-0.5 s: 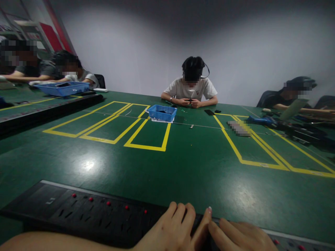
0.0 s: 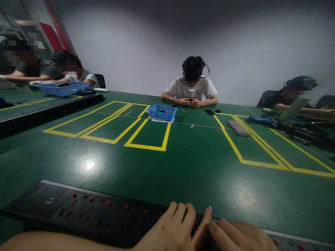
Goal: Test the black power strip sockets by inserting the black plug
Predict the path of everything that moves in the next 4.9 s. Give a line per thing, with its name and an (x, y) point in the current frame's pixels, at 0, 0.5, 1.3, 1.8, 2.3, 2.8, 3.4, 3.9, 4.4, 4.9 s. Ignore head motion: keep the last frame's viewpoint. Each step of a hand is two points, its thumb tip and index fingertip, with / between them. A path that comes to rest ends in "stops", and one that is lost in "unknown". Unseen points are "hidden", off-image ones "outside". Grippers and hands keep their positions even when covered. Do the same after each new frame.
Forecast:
black plug with cable: hidden (209, 250) hidden outside (204, 213) outside outside outside (216, 247) outside
left hand: (199, 235)/(211, 208) (196, 234)/(210, 208) outside/(209, 211) outside/(171, 204) outside/(171, 205) outside/(172, 206) outside/(191, 213) outside/(215, 219) (196, 241)/(216, 219) outside/(215, 217)

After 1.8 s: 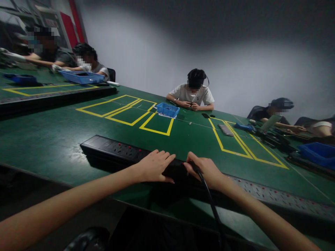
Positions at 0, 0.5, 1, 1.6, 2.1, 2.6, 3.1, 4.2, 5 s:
black plug with cable: (194, 168) (193, 157) (186, 173) (196, 176) (199, 178) (197, 172) (195, 177) stops
left hand: (174, 181)/(176, 155) (174, 180)/(175, 156) (174, 179)/(176, 156) (189, 188)/(186, 160) (190, 187)/(199, 162) (187, 175)/(199, 164) (185, 178)/(198, 161) stops
right hand: (188, 163)/(190, 164) (185, 154)/(187, 155) (182, 167)/(184, 165) (196, 172)/(196, 171) (195, 177)/(196, 175) (196, 170)/(198, 172) (197, 173)/(198, 176) stops

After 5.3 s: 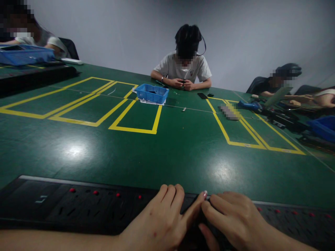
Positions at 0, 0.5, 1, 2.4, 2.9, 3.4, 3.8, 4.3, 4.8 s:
black plug with cable: (202, 224) (201, 224) (201, 224) (202, 224) (202, 224) (203, 224) (202, 224) (202, 224) (216, 229)
left hand: (187, 225)/(204, 191) (183, 224)/(204, 193) (185, 224)/(204, 193) (186, 224)/(205, 193) (184, 220)/(205, 193) (185, 222)/(206, 193) (186, 224)/(205, 192) (186, 224)/(205, 192) (193, 231)/(206, 194)

